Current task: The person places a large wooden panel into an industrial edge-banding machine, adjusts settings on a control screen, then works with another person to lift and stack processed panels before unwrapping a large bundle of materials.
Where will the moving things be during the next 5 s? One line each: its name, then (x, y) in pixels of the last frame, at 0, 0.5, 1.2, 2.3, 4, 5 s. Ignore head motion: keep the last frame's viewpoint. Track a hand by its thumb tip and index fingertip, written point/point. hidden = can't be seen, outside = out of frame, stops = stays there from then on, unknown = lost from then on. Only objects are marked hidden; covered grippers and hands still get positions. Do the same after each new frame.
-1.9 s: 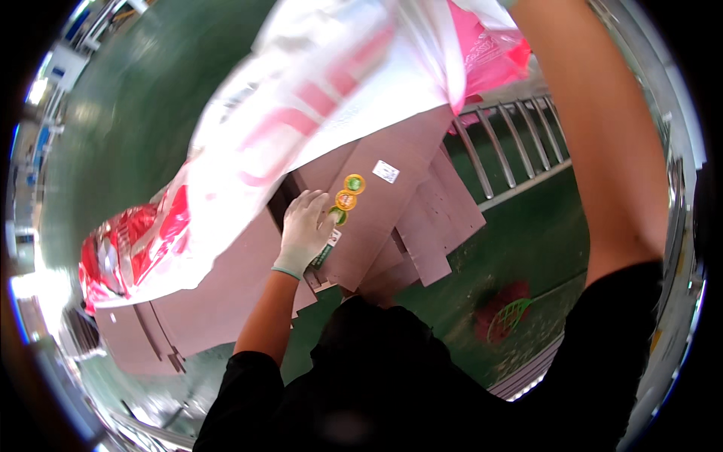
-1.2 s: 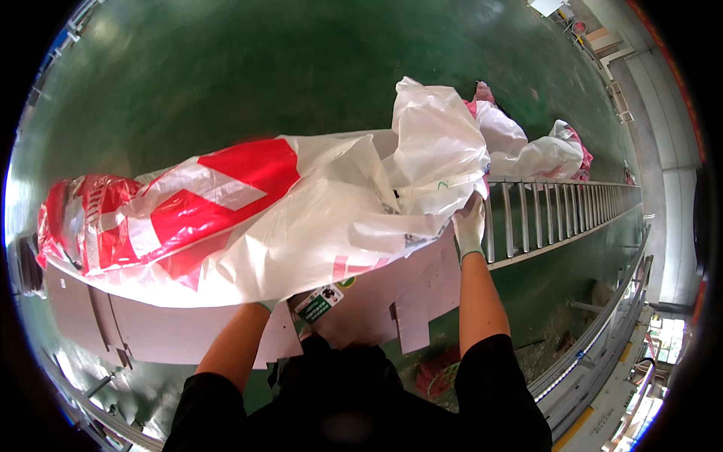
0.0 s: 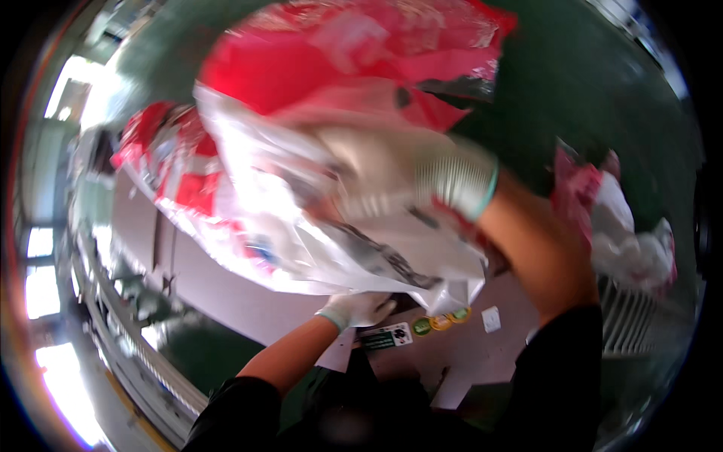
large red and white plastic wrap: (311, 169) (262, 166) (275, 109) hidden hidden hidden
left hand: (391, 306)/(389, 295) (404, 294)/(404, 271) (397, 298)/(393, 283) (469, 390)/(468, 384) (664, 359)/(663, 356) (669, 358)/(668, 354)
right hand: (316, 219)/(275, 126) (349, 143)/(347, 137) (514, 384)/(516, 373) outside (616, 434)/(613, 440) unknown

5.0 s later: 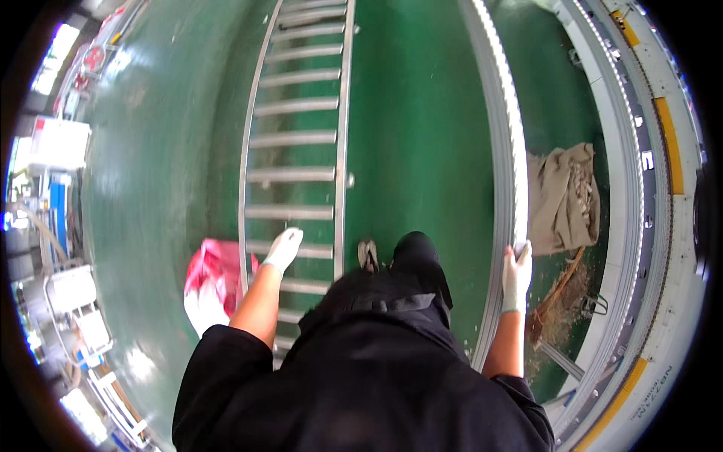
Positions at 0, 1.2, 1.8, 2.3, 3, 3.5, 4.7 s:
left hand: (296, 237)/(294, 236) outside outside outside outside outside outside
right hand: (505, 244)/(525, 236) outside outside outside outside outside outside

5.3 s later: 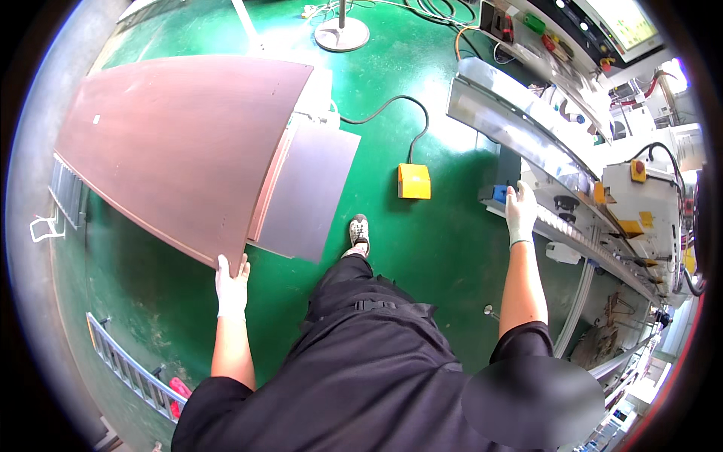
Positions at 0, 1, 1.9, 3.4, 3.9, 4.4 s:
left hand: (220, 254)/(228, 250) (205, 272)/(222, 274) (204, 269)/(220, 277) (202, 257)/(213, 255) (205, 252)/(214, 245) (207, 245)/(219, 239)
right hand: (509, 189)/(517, 183) (504, 190)/(509, 183) (503, 191)/(507, 190) (500, 188)/(506, 182) (491, 200)/(506, 176) (490, 194)/(503, 175)

